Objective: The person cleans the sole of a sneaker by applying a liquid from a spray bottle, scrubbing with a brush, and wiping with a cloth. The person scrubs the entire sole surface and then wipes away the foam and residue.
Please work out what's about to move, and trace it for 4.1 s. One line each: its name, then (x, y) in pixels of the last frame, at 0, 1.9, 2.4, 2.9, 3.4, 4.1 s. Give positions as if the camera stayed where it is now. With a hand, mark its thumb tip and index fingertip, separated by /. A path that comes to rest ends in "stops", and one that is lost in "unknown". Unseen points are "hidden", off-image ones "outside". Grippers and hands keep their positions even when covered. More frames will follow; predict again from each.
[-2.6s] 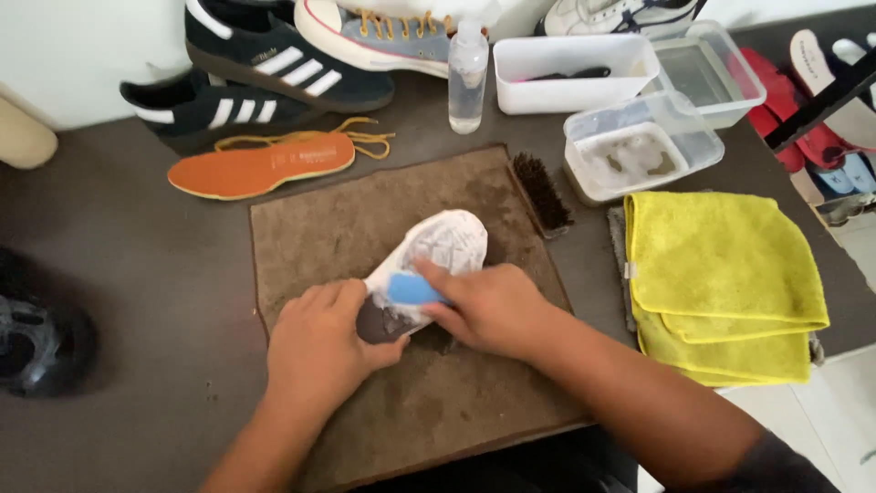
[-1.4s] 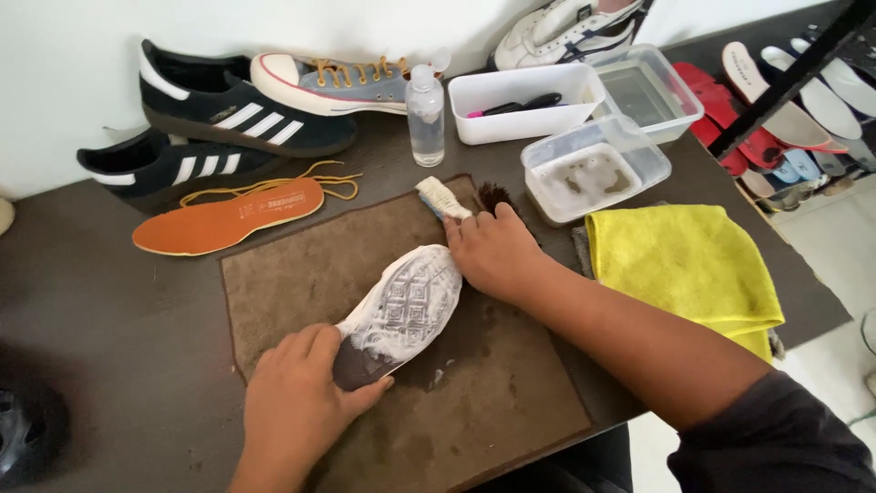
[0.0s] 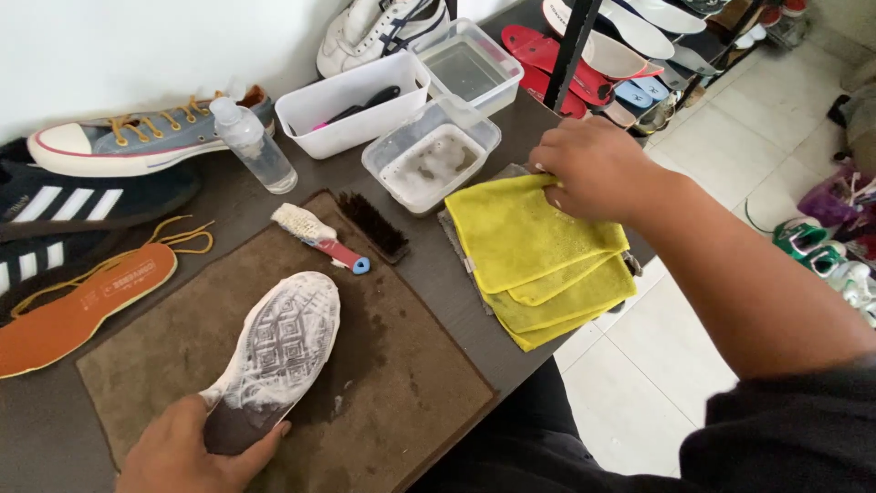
sneaker with brown patterned sole: (270, 364) (271, 364) (277, 359) (271, 375) (257, 383) (263, 378)
yellow microfiber cloth: (539, 256) (604, 171) stops
gray cloth: (458, 240) (502, 234) (510, 216) (268, 390) (295, 373) (299, 353)
left hand: (277, 432)/(203, 444) (278, 424)/(211, 427) (281, 432)/(222, 418) (268, 426)/(236, 410) (250, 437)/(221, 431) (284, 433)/(225, 417)
right hand: (556, 190)/(544, 175) (514, 281)/(505, 196) (542, 207)/(533, 207) (222, 435)/(188, 354) (218, 368)/(248, 345) (260, 345)/(259, 316)

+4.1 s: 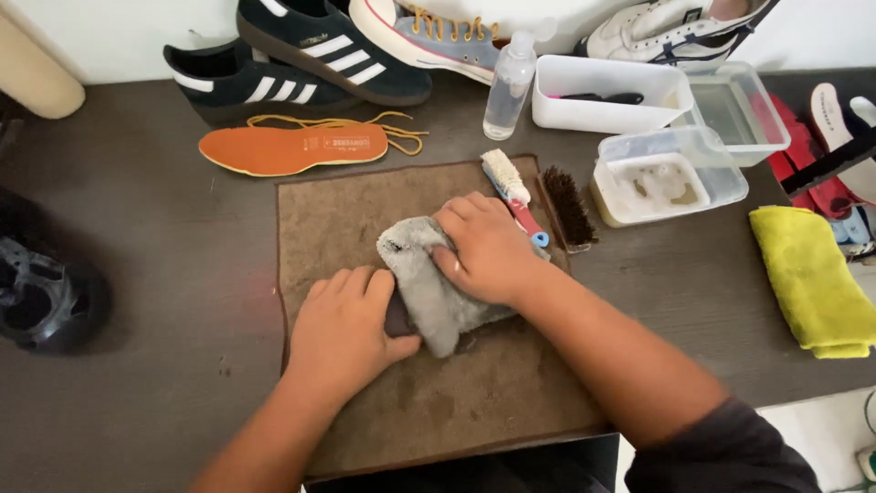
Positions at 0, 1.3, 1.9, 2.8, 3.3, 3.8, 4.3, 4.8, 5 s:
gray cloth: (445, 281) (439, 206) (433, 288) (404, 312) (386, 197) (374, 291) (444, 150) (725, 276) (754, 251)
right hand: (434, 255)/(439, 230) (450, 198)/(462, 200) (439, 316)/(420, 233) (409, 330)/(393, 250) (412, 205)/(429, 206) (407, 296)/(395, 246) (470, 168)/(467, 180) (753, 267)/(767, 237) (747, 276)/(824, 227)

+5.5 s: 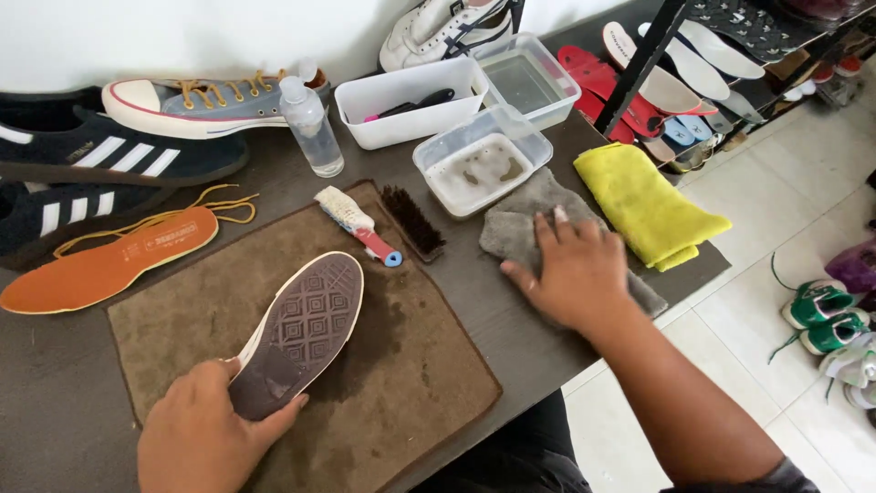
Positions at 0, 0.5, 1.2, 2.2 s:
sneaker with brown patterned sole: (293, 340) (297, 337) (250, 358) (241, 375)
gray cloth: (554, 240) (551, 239) (542, 277) (542, 277)
left hand: (296, 405)/(234, 378) (299, 407)/(236, 381) (207, 447)/(170, 379) (65, 385)/(197, 309)
right hand: (499, 264)/(537, 212) (525, 247)/(539, 228) (400, 352)/(378, 266) (327, 447)/(343, 344)

